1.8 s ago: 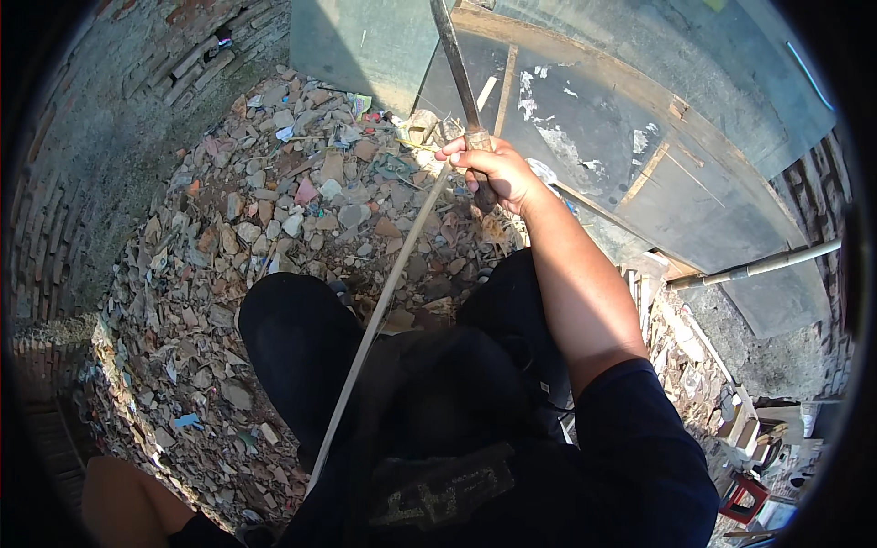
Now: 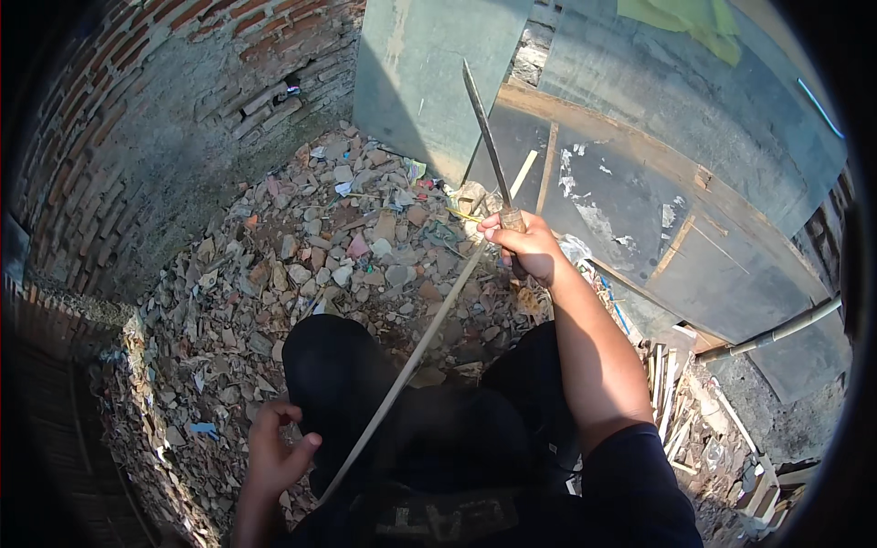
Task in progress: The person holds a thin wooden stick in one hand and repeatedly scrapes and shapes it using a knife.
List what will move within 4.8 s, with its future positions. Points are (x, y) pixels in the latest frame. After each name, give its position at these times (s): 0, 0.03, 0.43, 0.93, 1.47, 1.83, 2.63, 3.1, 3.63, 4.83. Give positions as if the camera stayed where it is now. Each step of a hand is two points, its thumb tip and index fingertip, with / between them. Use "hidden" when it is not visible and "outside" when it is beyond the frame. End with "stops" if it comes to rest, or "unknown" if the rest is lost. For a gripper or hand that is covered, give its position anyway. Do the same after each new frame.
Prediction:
thin wooden stick: (429, 336) (429, 336) (425, 334) (371, 369) (363, 314) (368, 327) (373, 323) (374, 314) (372, 301) (379, 297)
long knife with wooden handle: (495, 162) (495, 161) (494, 147) (485, 158) (429, 209) (475, 209) (510, 183) (448, 225) (443, 224) (434, 224)
left hand: (305, 451)/(278, 422) (331, 444)/(301, 424) (346, 475)/(321, 466) (322, 433)/(312, 431) (301, 404)/(296, 408) (299, 400)/(290, 405) (292, 396)/(287, 400) (288, 400)/(288, 391) (300, 403)/(292, 401) (302, 392)/(295, 403)
right hand: (489, 231)/(486, 226) (488, 230)/(485, 226) (480, 224)/(478, 217) (494, 226)/(497, 203) (475, 262)/(473, 250) (500, 251)/(497, 244) (526, 238)/(530, 230) (497, 270)/(498, 252) (498, 270)/(495, 253) (486, 271)/(478, 257)

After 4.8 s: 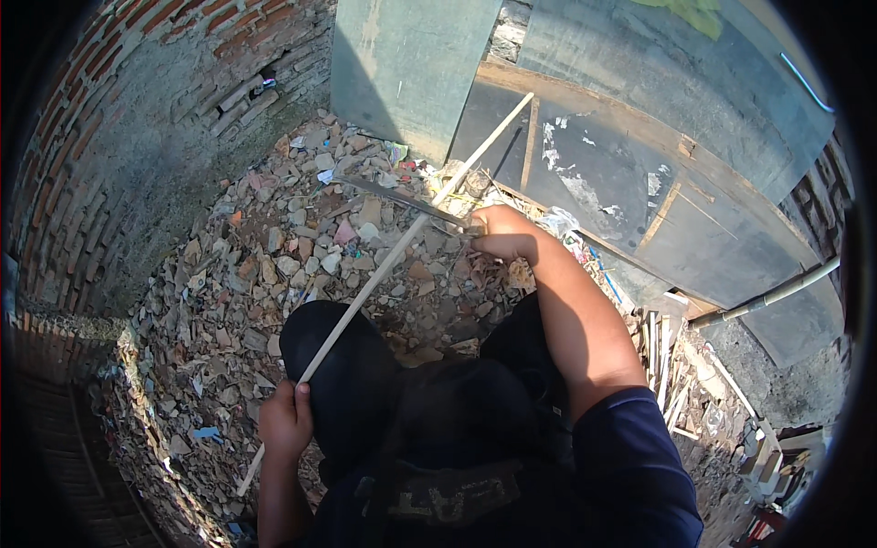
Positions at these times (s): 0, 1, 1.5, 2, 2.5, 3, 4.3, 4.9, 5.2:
thin wooden stick: (371, 284) (372, 281) (370, 299) (370, 289) (371, 275) (353, 283) (370, 276) (378, 279) (369, 282)
long knife with wooden handle: (419, 207) (456, 167) (426, 211) (382, 250) (372, 255) (364, 267) (402, 202) (369, 260) (386, 233)
right hand: (475, 249)/(466, 236) (487, 220)/(489, 211) (477, 242)/(474, 230) (454, 267)/(445, 249) (437, 278)/(439, 262) (434, 273)/(431, 258) (466, 238)/(466, 224) (449, 268)/(443, 252) (452, 264)/(449, 251)

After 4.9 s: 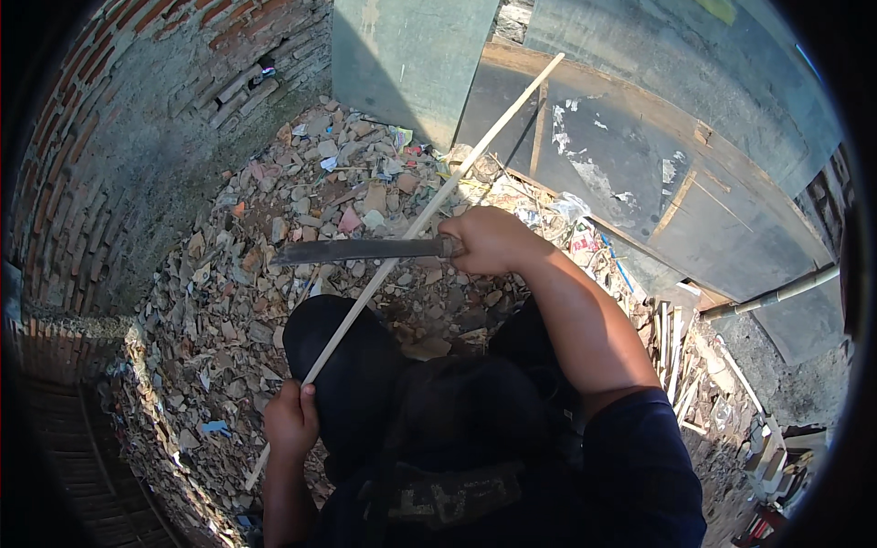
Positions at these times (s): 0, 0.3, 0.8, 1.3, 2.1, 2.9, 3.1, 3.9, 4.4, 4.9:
long knife with wooden handle: (377, 248) (395, 219) (379, 249) (375, 246) (374, 256) (449, 157) (409, 206) (432, 181) (409, 204) (374, 254)
right hand: (461, 256)/(456, 240) (464, 252)/(462, 238) (460, 253)/(459, 237) (450, 261)/(452, 239) (454, 255)/(450, 236) (496, 209)/(496, 193) (480, 242)/(476, 224) (489, 223)/(490, 205) (472, 237)/(471, 220) (452, 261)/(447, 243)

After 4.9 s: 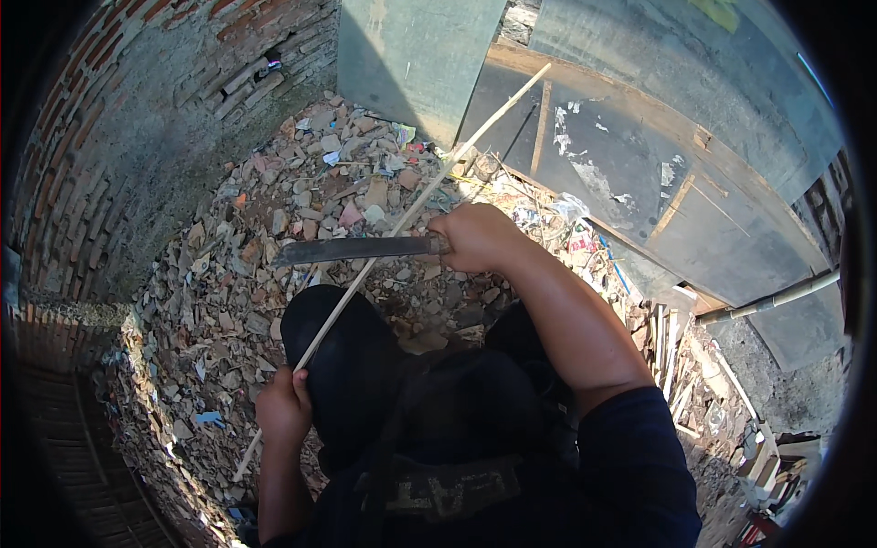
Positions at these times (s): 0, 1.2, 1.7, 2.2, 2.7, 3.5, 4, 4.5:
thin wooden stick: (371, 262) (375, 263) (378, 265) (372, 268) (378, 259) (332, 229) (372, 252) (374, 269)
long knife with wooden handle: (373, 247) (376, 247) (415, 191) (418, 202) (399, 212) (509, 124) (414, 200) (484, 141)
left hand: (302, 368)/(294, 382) (302, 364)/(293, 376) (303, 367)/(294, 381) (291, 364)/(284, 377) (288, 364)/(283, 375) (234, 379)/(235, 388) (288, 378)/(286, 392) (289, 376)/(282, 387)
right hand: (449, 255)/(444, 237) (458, 244)/(449, 230) (478, 225)/(475, 213) (482, 231)/(478, 218) (463, 238)/(459, 223) (516, 180)/(526, 173) (474, 239)/(471, 220) (505, 200)/(506, 194)

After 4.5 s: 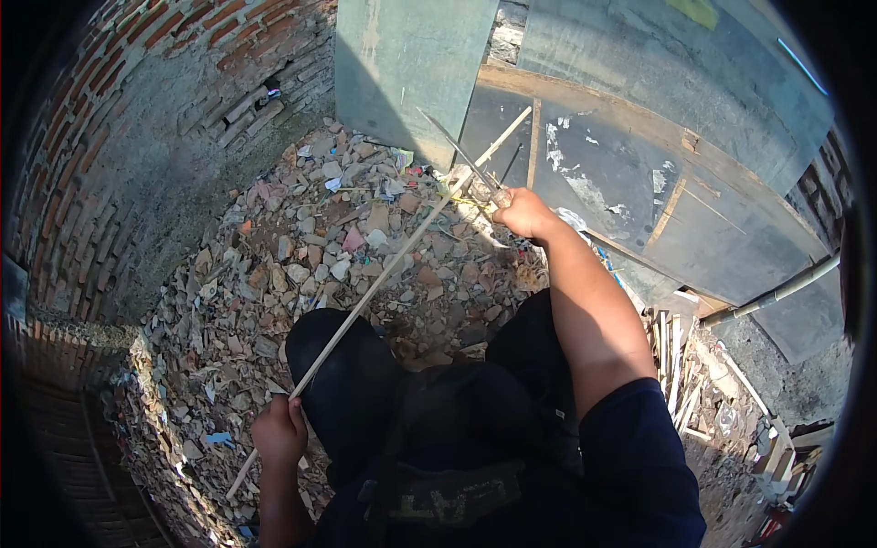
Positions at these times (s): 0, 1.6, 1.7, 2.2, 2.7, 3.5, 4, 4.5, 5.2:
thin wooden stick: (370, 292) (381, 285) (375, 282) (371, 279) (370, 286) (372, 278) (365, 286) (372, 280) (376, 275)
long knife with wooden handle: (469, 160) (381, 258) (386, 240) (409, 212) (450, 181) (399, 225) (415, 210) (426, 196) (482, 146)
right hand: (493, 217)/(494, 211) (458, 261)/(450, 250) (460, 262)/(450, 252) (464, 249)/(458, 236) (486, 228)/(483, 222) (456, 261)/(452, 248) (468, 244)/(464, 229) (476, 237)/(473, 225) (495, 207)/(500, 201)

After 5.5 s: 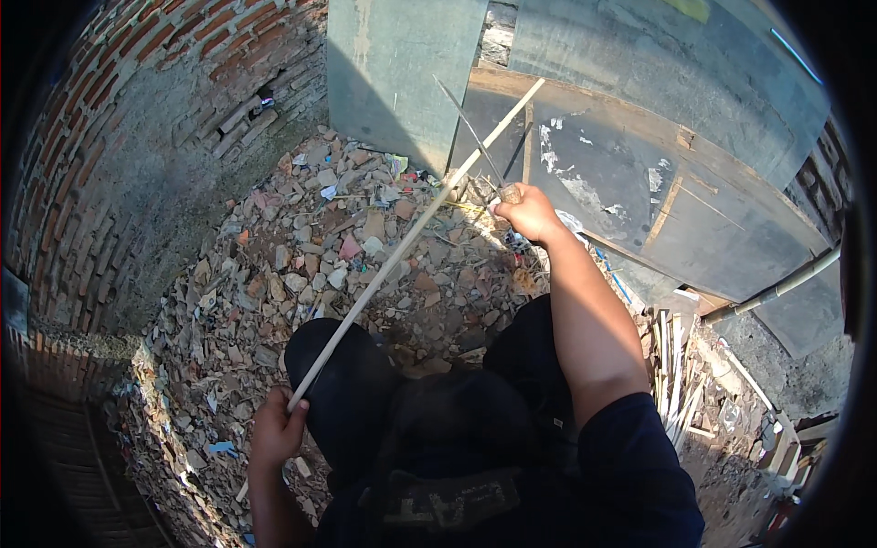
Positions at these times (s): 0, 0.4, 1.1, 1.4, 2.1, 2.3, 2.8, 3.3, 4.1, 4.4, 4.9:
thin wooden stick: (380, 278) (398, 284) (382, 287) (383, 281) (409, 256) (417, 250) (420, 239) (419, 242) (423, 239) stops
long knife with wooden handle: (482, 148) (409, 222) (438, 189) (397, 249) (414, 221) (416, 222) (417, 213) (412, 222) (405, 213) (405, 202) (409, 196)
left hand: (302, 398)/(294, 403) (319, 386)/(311, 388) (316, 389)/(297, 363) (317, 387)/(299, 360) (359, 341)/(352, 315) (351, 360)/(336, 326) (311, 425)/(295, 416) (304, 421)/(297, 425) stops
right hand: (497, 207)/(503, 201) (470, 250)/(461, 228) (471, 246)/(471, 229) (460, 275)/(459, 256) (473, 257)/(471, 238) (474, 258)/(474, 239) (468, 255)/(471, 234) (469, 259)/(470, 241) (466, 254)/(462, 233) (462, 248)/(459, 223) (461, 245)/(453, 220)

